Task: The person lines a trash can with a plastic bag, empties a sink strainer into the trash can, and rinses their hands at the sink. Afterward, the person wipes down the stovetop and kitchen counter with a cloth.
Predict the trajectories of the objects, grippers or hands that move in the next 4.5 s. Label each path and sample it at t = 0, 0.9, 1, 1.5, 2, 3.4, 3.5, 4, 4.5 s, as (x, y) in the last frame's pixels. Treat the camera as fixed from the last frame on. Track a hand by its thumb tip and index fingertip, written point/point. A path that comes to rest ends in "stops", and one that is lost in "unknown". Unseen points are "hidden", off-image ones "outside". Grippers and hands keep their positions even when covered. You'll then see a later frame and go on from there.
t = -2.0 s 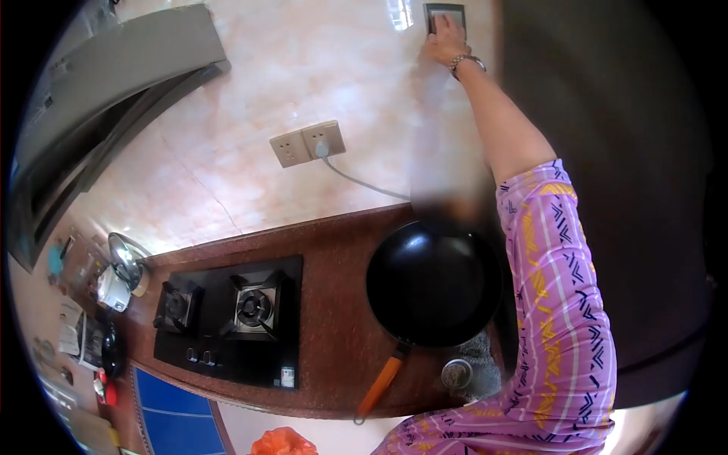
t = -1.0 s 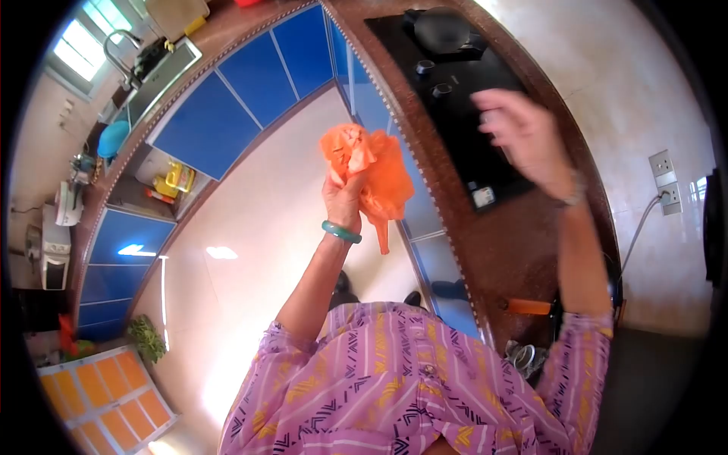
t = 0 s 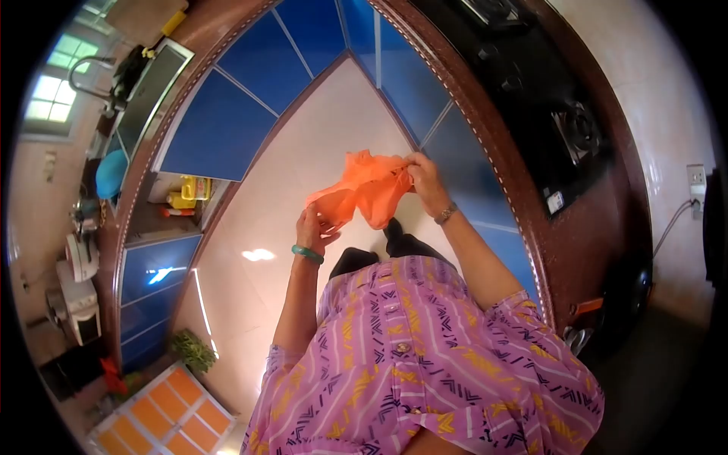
orange plastic bag: (366, 188) (395, 327) (405, 338) (434, 387) (456, 401) (446, 355) (447, 354) (449, 354) (455, 359)
left hand: (316, 204)/(325, 207) (383, 289)/(396, 278) (398, 302)/(413, 293) (449, 359)/(458, 355) (468, 381)/(472, 378) (440, 360)/(441, 360) (440, 359)/(442, 358) (451, 354)/(450, 351) (469, 354)/(468, 352)
right hand: (409, 166)/(400, 163) (411, 350)/(417, 346) (415, 366)/(421, 361) (431, 410)/(433, 406) (446, 420)/(449, 421) (451, 352)/(451, 349) (454, 350)/(454, 349) (459, 347)/(458, 346) (447, 355)/(448, 355)

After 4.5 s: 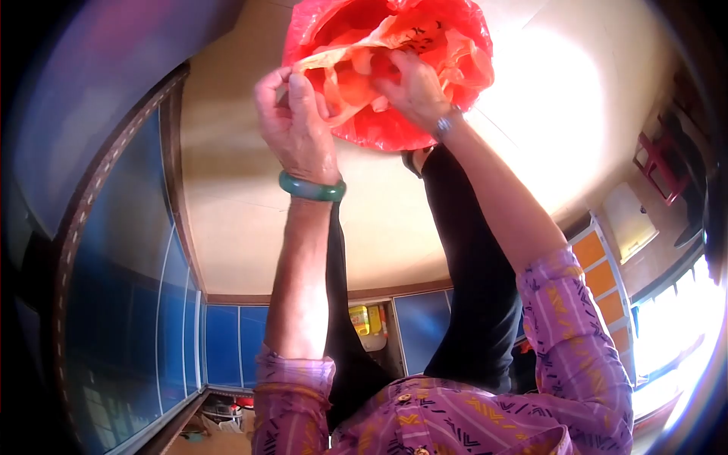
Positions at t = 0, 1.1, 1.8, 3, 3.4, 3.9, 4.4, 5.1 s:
orange plastic bag: (381, 63) (396, 59) (384, 57) (296, 101) (302, 103) (305, 111) (294, 112) (290, 114)
trash can with red liner: (388, 63) (388, 63) (392, 63) (283, 113) (287, 113) (285, 118) (262, 138) (284, 124)
left hand: (299, 77)/(298, 71) (358, 89)/(359, 78) (367, 128)/(349, 111) (274, 162)/(259, 150) (244, 140)/(242, 134) (251, 144)/(254, 130) (275, 176)/(250, 160) (243, 117)/(225, 110)
right hand: (382, 78)/(388, 61) (421, 44)/(417, 31) (404, 62)/(393, 47) (246, 116)/(249, 110) (236, 119)/(233, 110) (242, 128)/(212, 118) (238, 101)/(246, 99) (302, 119)/(292, 114)

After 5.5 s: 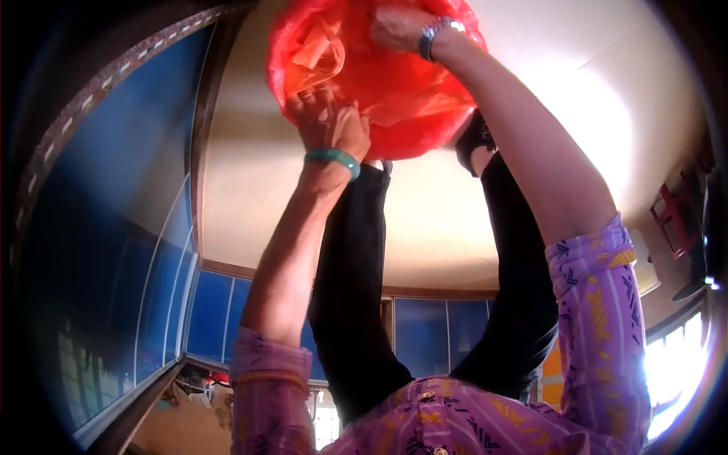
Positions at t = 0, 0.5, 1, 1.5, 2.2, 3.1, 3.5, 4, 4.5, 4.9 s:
orange plastic bag: (370, 63) (341, 58) (335, 58) (335, 58) (335, 58) (335, 58) (335, 58) (335, 58) (339, 70) (334, 70)
trash can with red liner: (375, 68) (335, 63) (333, 64) (333, 64) (333, 64) (333, 64) (333, 64) (333, 64) (333, 64) (318, 68)
metal sink strainer: hidden hidden hidden hidden hidden hidden outside (295, 228) (352, 60) (360, 63)
left hand: (362, 110)/(346, 94) (277, 75)/(247, 51) (281, 96)/(264, 82) (334, 308)/(326, 299) (290, 369)/(300, 367) outside outside (263, 214)/(283, 167) (363, 79)/(355, 35) (363, 75)/(367, 43)
right hand: (378, 35)/(372, 32) (356, 93)/(350, 92) (410, 133)/(393, 109) (506, 292)/(510, 265) unknown

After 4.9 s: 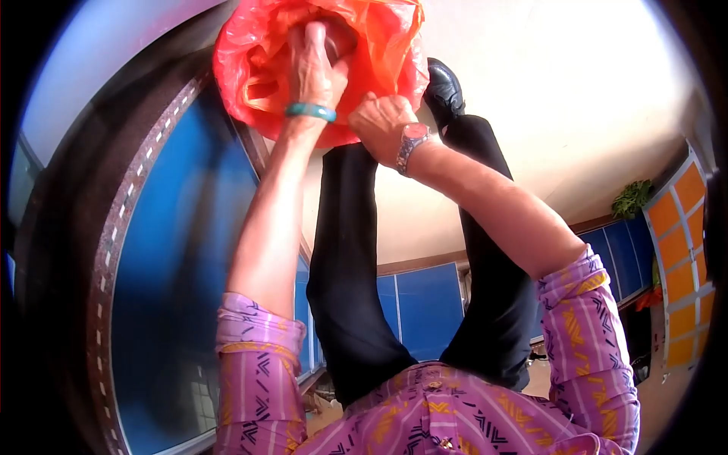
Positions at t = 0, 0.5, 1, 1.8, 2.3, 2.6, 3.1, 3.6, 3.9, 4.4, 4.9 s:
orange plastic bag: (341, 57) (339, 62) (322, 56) (322, 56) (322, 56) (322, 56) (322, 56) (322, 56) hidden hidden hidden
metal sink strainer: (333, 41) (338, 75) (257, 192) (246, 246) (241, 325) (288, 346) (349, 371) (387, 377) (408, 378) (423, 369) (431, 335)
left hand: (347, 48)/(327, 22) (357, 84)/(338, 56) (205, 172)/(267, 135) (213, 220)/(246, 194) (207, 313)/(229, 288) (277, 322)/(288, 318) (338, 364)/(340, 360) (387, 374)/(385, 371) (414, 376)/(410, 372) (427, 367)/(427, 364) (435, 333)/(436, 331)
right hand: (369, 131)/(361, 124) (375, 134)/(372, 130) (365, 202)/(361, 184) (246, 247)/(238, 231) (281, 292)/(281, 265) (292, 344)/(288, 329) (343, 365)/(345, 361) (353, 368)/(354, 363) (342, 348)/(343, 345) (365, 375)/(366, 372) (375, 363)/(375, 360)

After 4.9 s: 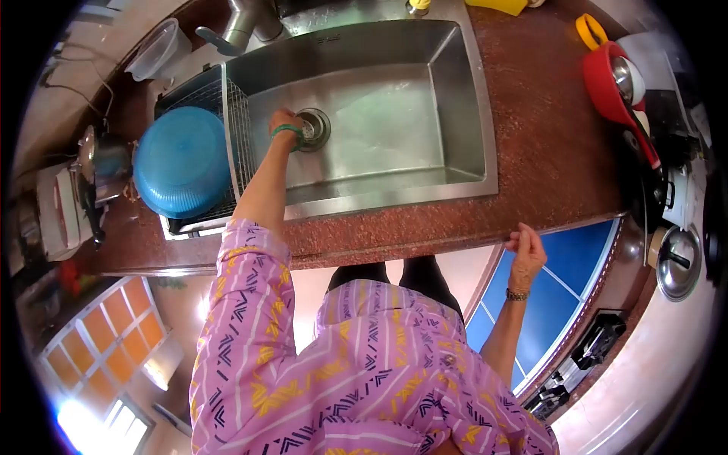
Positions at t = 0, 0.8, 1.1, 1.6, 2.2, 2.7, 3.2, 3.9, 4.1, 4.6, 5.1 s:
metal faucet lever: (216, 40) (216, 40) (216, 40) (217, 57) (234, 44) (234, 44) (234, 44) (225, 42) (226, 38) (222, 39) (218, 40)
left hand: (296, 122)/(293, 115) (302, 126)/(298, 122) (198, 57)/(196, 52) (205, 51)/(197, 54) (366, 52)/(393, 56) (326, 68)/(353, 59) (395, 48)/(415, 47) (203, 36)/(215, 41) (205, 34)/(219, 33) (206, 25)/(207, 22) (215, 28)/(214, 23)
right hand: (524, 231)/(520, 224) (511, 179)/(505, 173) (467, 99)/(457, 95) (371, 0)/(368, 11) (374, 75)/(378, 57) (342, 79)/(352, 52) (364, 46)/(361, 50) (440, 126)/(435, 119) (484, 97)/(476, 93) (470, 75)/(474, 61) (454, 26)/(452, 23)

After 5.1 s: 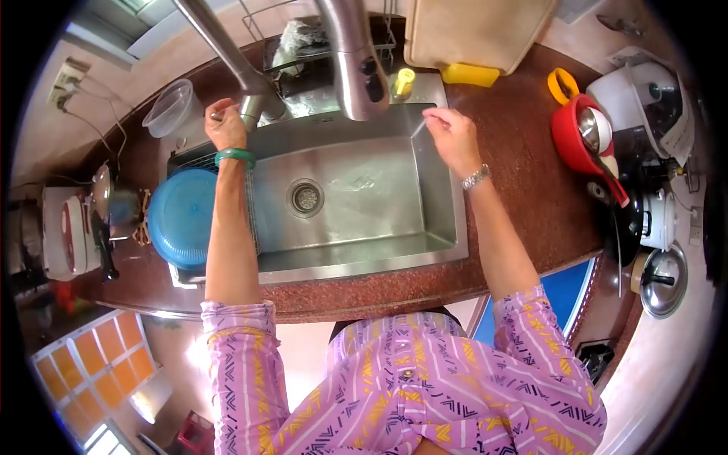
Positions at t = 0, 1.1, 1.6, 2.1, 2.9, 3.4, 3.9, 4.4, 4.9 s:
left hand: (229, 106)/(228, 100) (221, 109)/(228, 99) (229, 102)/(225, 100) (322, 160)/(321, 163) (549, 337)/(552, 331) (520, 427)/(533, 423) (514, 424)/(533, 421) (512, 422)/(533, 419) (514, 427)/(533, 422)
right hand: (428, 119)/(427, 115) (380, 114)/(383, 112) (519, 282)/(517, 277) (540, 334)/(540, 331) (461, 447)/(462, 444) outside outside outside outside

